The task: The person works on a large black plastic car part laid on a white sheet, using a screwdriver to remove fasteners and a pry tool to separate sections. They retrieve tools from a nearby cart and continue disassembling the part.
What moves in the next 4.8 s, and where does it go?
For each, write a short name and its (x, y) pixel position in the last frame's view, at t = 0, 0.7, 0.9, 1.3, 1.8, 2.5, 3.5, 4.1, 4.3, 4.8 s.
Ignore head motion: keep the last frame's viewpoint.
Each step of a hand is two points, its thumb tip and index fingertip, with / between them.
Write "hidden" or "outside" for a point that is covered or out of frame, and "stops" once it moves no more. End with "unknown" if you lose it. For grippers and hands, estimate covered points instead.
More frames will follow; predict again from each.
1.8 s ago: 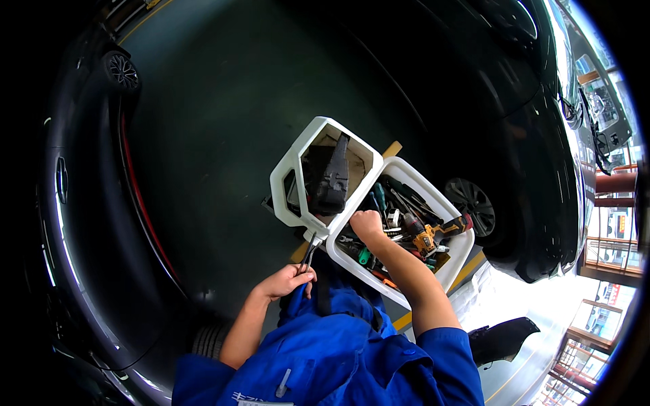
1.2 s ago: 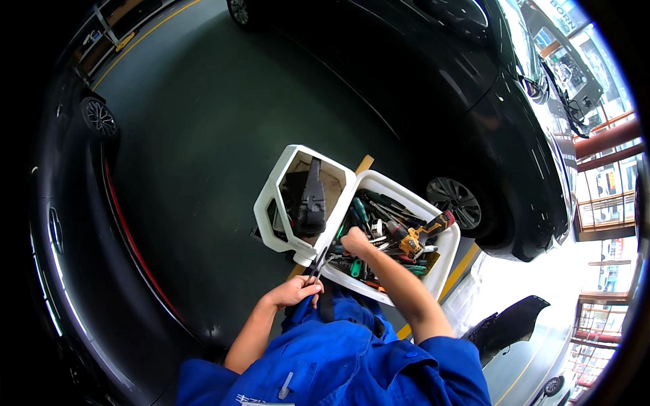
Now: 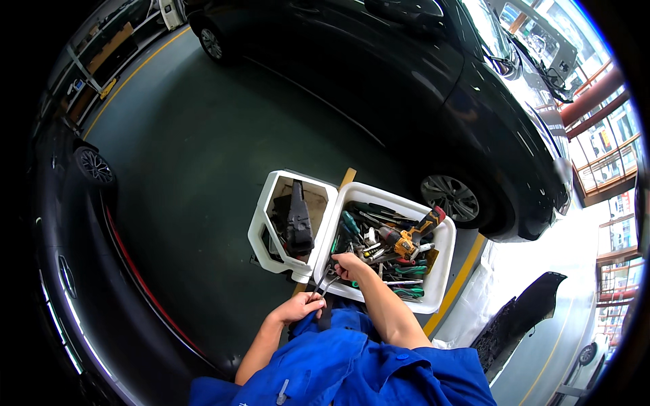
blue-handled pry tool: (308, 314) (310, 321) (324, 306) (341, 322) (398, 371) outside outside outside outside outside
long screwdriver with dark green handle: (314, 294) (310, 307) (319, 299) (331, 314) (405, 364) outside outside outside outside outside
small teal and black screwdriver: (334, 267) (320, 255) (318, 248) (366, 248) (408, 384) outside outside outside outside hidden
left hand: (324, 304)/(325, 309) (323, 315)/(322, 319) (328, 316)/(326, 319) (337, 335)/(335, 337) (406, 377)/(402, 375) outside outside outside outside outside
right hand: (333, 257)/(335, 263) (315, 259)/(317, 264) (312, 259)/(310, 261) (368, 252)/(368, 253) (411, 385)/(402, 384) outside outside outside outside outside

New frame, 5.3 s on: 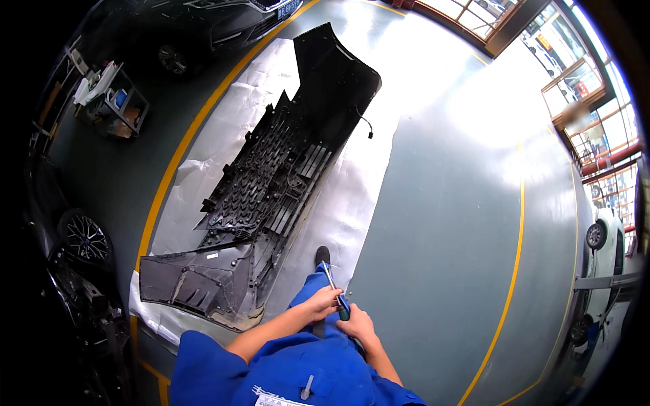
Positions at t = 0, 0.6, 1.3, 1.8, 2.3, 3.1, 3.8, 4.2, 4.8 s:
blue-handled pry tool: (340, 299) (402, 220) (395, 182) (284, 187) (274, 191) (275, 196) (275, 197) (248, 202) (251, 205)
long screwdriver with dark green handle: (338, 298) (403, 218) (396, 182) (288, 189) (276, 193) (273, 191) (276, 198) (247, 201) (250, 189)
left hand: (341, 289)/(343, 290) (322, 262)/(318, 273) (380, 255)/(380, 262) (288, 219)/(287, 220) (296, 223)/(294, 221) (310, 221)/(307, 219) stops
right hand: (338, 319)/(349, 309) (405, 235)/(407, 233) (404, 184)/(398, 185) (296, 186)/(291, 181) (285, 190)/(279, 185) (281, 189)/(275, 186) (281, 195)/(277, 194) (252, 204)/(250, 200) (254, 197)/(251, 189)

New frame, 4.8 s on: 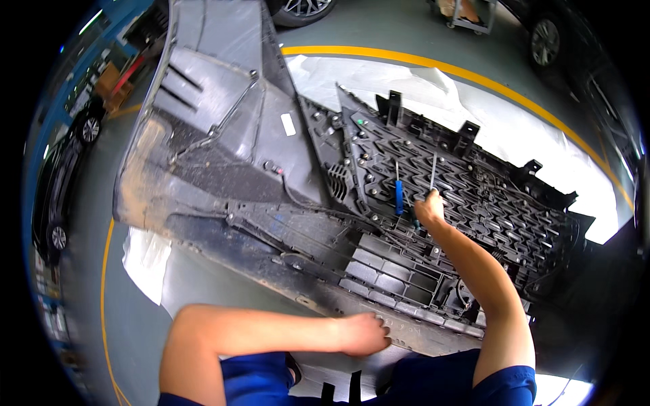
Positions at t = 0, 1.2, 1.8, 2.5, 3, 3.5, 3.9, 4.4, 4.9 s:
long screwdriver with dark green handle: (432, 191) (207, 200) (206, 198) (173, 207) (176, 206) hidden hidden hidden hidden
left hand: (371, 348)/(375, 340) (288, 319)/(286, 322) (277, 314)/(276, 316) (118, 338)/(118, 334) (120, 333)/(121, 327) (189, 230)/(177, 214) (209, 200)/(208, 195) (197, 201)/(194, 196) (195, 204)/(189, 199)
right hand: (418, 201)/(432, 193) (208, 186)/(211, 178) (205, 179)/(208, 172) (150, 174)/(165, 187) (157, 194)/(179, 186) (176, 204)/(183, 195) (169, 205)/(176, 198) (167, 203)/(175, 195) (164, 209)/(173, 199)

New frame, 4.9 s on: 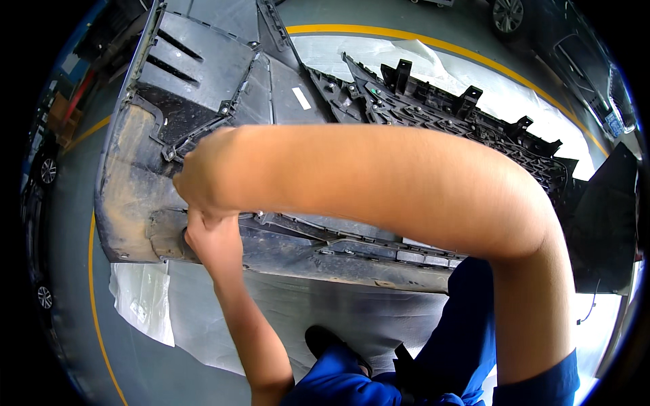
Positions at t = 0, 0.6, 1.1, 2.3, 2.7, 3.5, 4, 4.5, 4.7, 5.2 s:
long screwdriver with dark green handle: hidden hidden hidden (534, 172) (625, 274) (614, 277) (613, 279) (613, 279) (613, 279) hidden
left hand: (228, 202)/(215, 198) (229, 200)/(205, 190) (224, 214)/(214, 205) (366, 146)/(368, 150) (421, 224)/(420, 227) (565, 270)/(562, 273) (571, 281)/(567, 280) (550, 303)/(549, 291) (547, 300)/(549, 292) (545, 300)/(548, 293)
right hand: (195, 215)/(201, 199) (200, 226)/(197, 211) (188, 222)/(197, 206) (526, 176)/(527, 161) unknown

